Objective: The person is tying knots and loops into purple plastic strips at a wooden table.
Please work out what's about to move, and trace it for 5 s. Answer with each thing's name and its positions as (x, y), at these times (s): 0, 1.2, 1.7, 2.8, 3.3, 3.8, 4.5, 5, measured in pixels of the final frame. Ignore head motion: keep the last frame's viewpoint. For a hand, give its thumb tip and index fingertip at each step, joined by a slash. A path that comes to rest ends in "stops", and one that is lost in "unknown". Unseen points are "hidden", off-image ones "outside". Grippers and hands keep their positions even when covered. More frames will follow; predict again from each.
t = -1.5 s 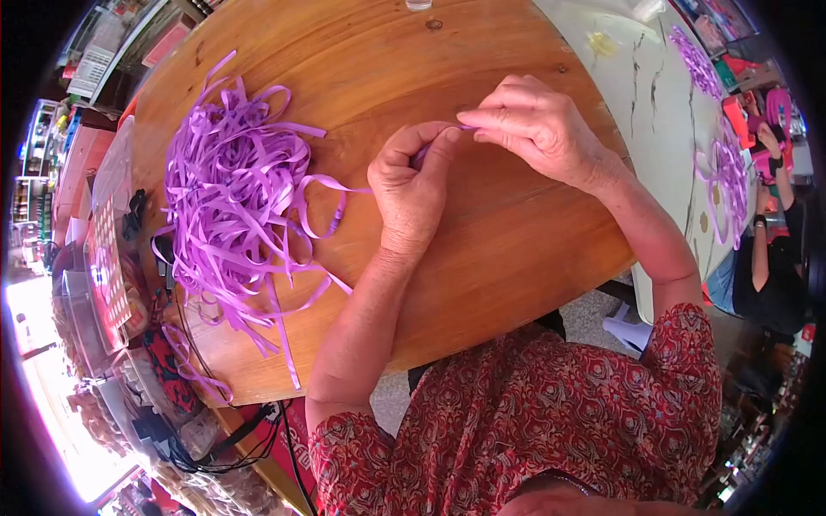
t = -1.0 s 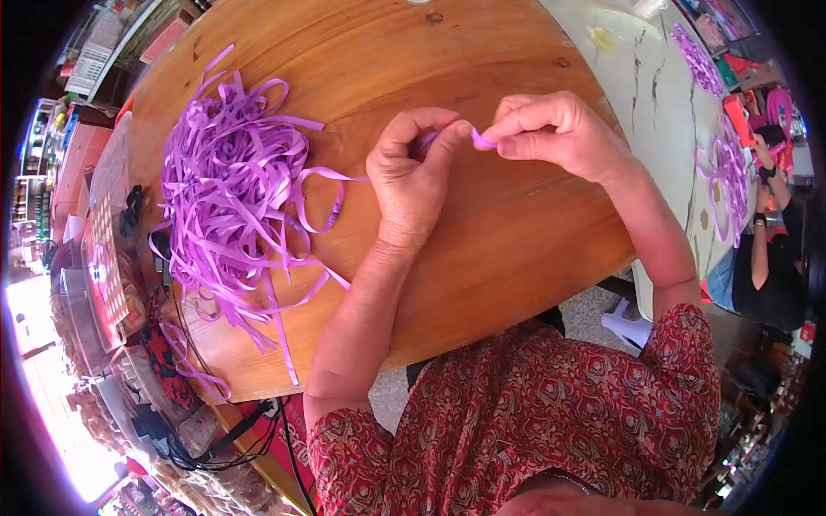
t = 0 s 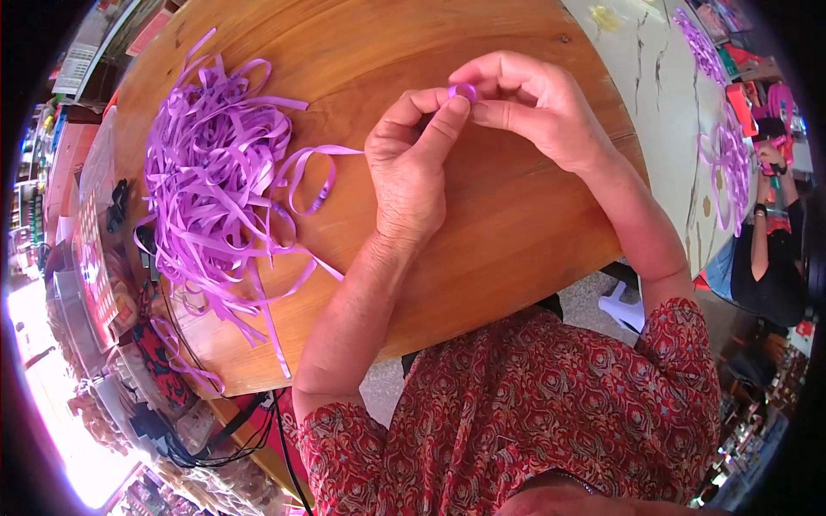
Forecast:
purple ribbon strip with beads: (461, 92) (460, 105) (476, 105) (477, 104) (479, 102) (471, 106) (469, 106) (432, 96)
left hand: (456, 102)/(456, 96) (457, 107)/(456, 106) (474, 116)/(475, 101) (470, 113)/(470, 100) (468, 113)/(468, 106) (448, 105)/(453, 108) (442, 106)/(451, 109) (430, 112)/(422, 101)
right hand: (476, 106)/(465, 90) (496, 106)/(497, 85) (496, 94)/(488, 101) (498, 112)/(497, 103) (498, 97)/(492, 96) (484, 120)/(473, 67) (498, 108)/(500, 102) (590, 13)/(583, 12)

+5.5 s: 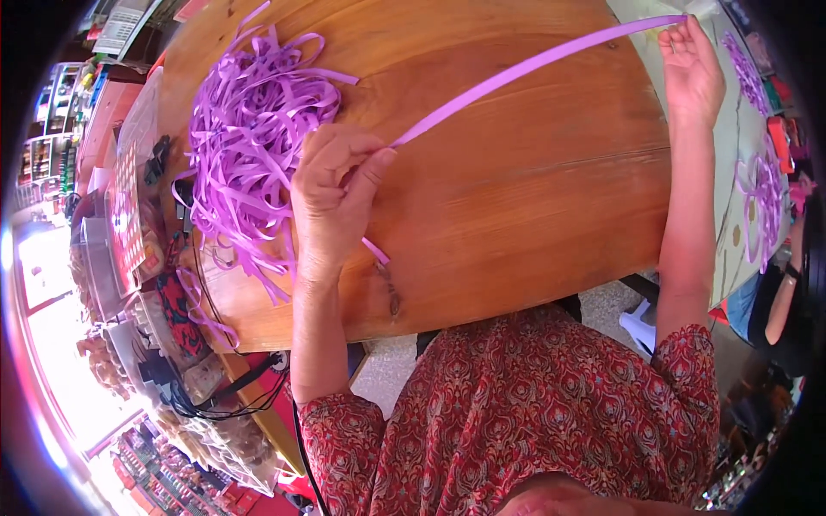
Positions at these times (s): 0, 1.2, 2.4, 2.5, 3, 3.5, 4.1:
purple ribbon strip with beads: (478, 92) (487, 152) (481, 94) (468, 55) (422, 49) (410, 60) (417, 113)
left hand: (383, 148)/(378, 145) (458, 93)/(482, 91) (363, 136)/(363, 133) (265, 158)/(268, 157) (171, 231)/(180, 227) (162, 264)/(164, 260) (270, 135)/(265, 113)
right hand: (691, 27)/(691, 24) (517, 145)/(514, 134) (576, 89)/(572, 75) (621, 51)/(614, 35) (632, 26)/(624, 13) (643, 23)/(634, 12) (578, 67)/(562, 49)

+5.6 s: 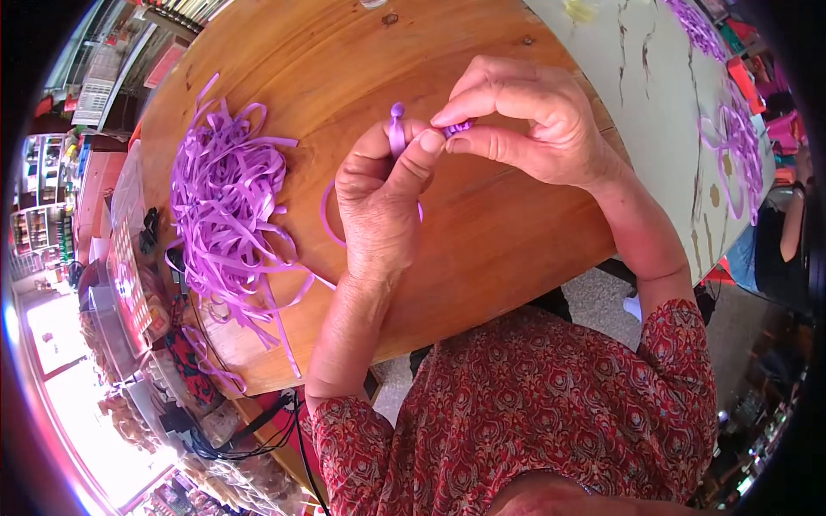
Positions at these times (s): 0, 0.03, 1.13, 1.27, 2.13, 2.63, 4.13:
purple ribbon strip with beads: (396, 135) (397, 135) (450, 115) (435, 129) (404, 127) (415, 157) (446, 141)
left hand: (427, 142)/(428, 135) (428, 142)/(427, 137) (414, 129)/(418, 90) (419, 134)/(414, 85) (382, 119)/(389, 108) (358, 122)/(350, 107) (447, 158)/(439, 133)
right hand: (458, 144)/(445, 118) (459, 145)/(447, 121) (463, 102)/(441, 84) (462, 105)/(438, 88) (431, 160)/(418, 128) (480, 73)/(454, 55) (463, 144)/(420, 76)

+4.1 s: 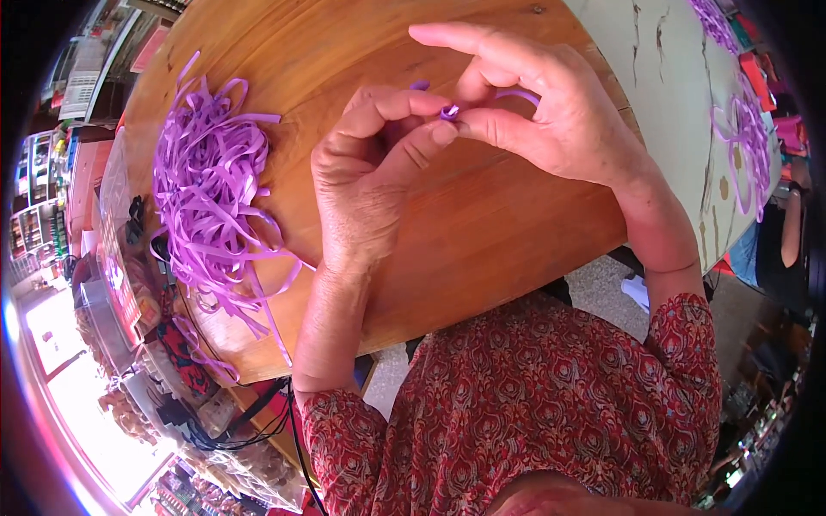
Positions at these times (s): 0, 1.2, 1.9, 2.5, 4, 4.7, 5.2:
purple ribbon strip with beads: (449, 114) (417, 99) (415, 91) (426, 102) (429, 103) (434, 105) (440, 109)
left hand: (449, 133)/(441, 105) (421, 115)/(420, 87) (408, 110)/(401, 80) (397, 112)/(398, 89) (424, 119)/(419, 103) (422, 117)/(418, 109) (431, 119)/(421, 109)
right hand: (469, 118)/(419, 38) (459, 101)/(447, 73) (466, 92)/(440, 60) (468, 83)/(432, 52) (469, 105)/(430, 78) (464, 109)/(451, 93) (465, 111)/(448, 94)

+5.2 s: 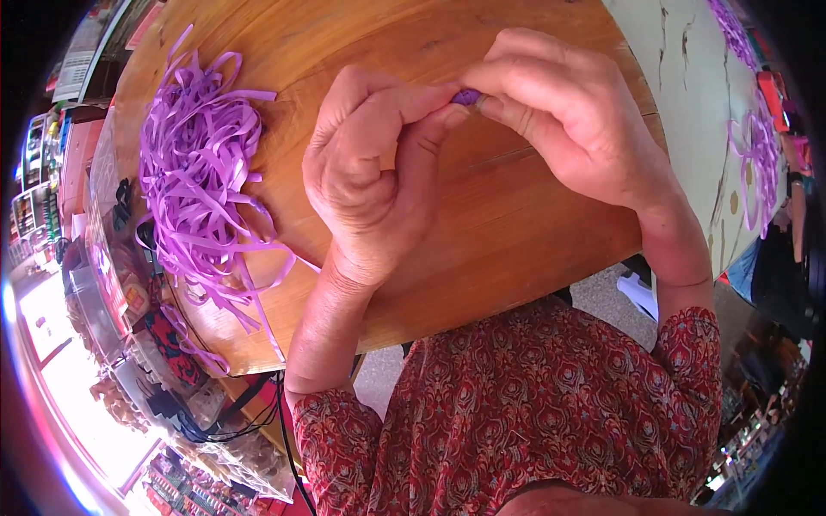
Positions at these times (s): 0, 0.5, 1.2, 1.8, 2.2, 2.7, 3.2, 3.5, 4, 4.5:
purple ribbon strip with beads: (466, 97) (459, 86) (464, 115) (478, 133) (477, 104) (471, 115) (449, 91) (422, 91) (483, 85) (450, 89)
left hand: (454, 107)/(445, 95) (439, 98)/(430, 91) (455, 128)/(456, 97) (475, 141)/(469, 124) (468, 122)/(469, 112) (466, 120)/(467, 98) (486, 159)/(473, 134) (483, 189)/(478, 152) (453, 124)/(441, 106) (478, 140)/(480, 115)
right hand: (492, 101)/(476, 80) (474, 101)/(459, 59) (495, 119)/(489, 85) (500, 136)/(495, 99) (494, 131)/(481, 73) (501, 128)/(474, 73) (518, 159)/(513, 117) (508, 182)/(507, 143) (566, 27)/(559, 40) (505, 161)/(483, 92)

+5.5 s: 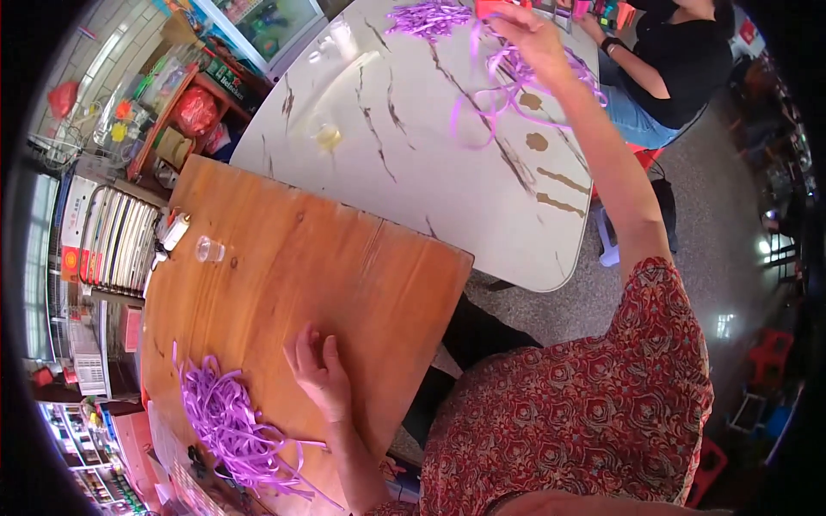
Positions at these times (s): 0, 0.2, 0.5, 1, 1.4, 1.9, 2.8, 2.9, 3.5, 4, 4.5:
purple ribbon strip with beads: (478, 103) (498, 123) (498, 123) hidden hidden hidden hidden hidden hidden hidden hidden
purple ribbon strip with beads: hidden hidden hidden (226, 396) (228, 364) (208, 390) (213, 377) (223, 375) (244, 366) (240, 390) (267, 423)
left hand: (325, 342)/(309, 327) (329, 340)/(317, 327) (332, 332)/(323, 324) (362, 324)/(355, 313) (359, 313)/(349, 287) (365, 310)/(358, 299) (211, 390)/(219, 397) (210, 392)/(216, 397) (198, 399)/(178, 415) (194, 434)/(180, 439) (309, 337)/(312, 319)
right hand: (487, 25)/(488, 11) (514, 31)/(515, 15) (418, 127)/(406, 118) (243, 379)/(240, 368) (233, 358)/(232, 351) (211, 357)/(215, 352) (230, 252)/(220, 247) (237, 246)/(227, 242) (306, 282)/(290, 280) (320, 333)/(302, 337) (324, 336)/(299, 343)

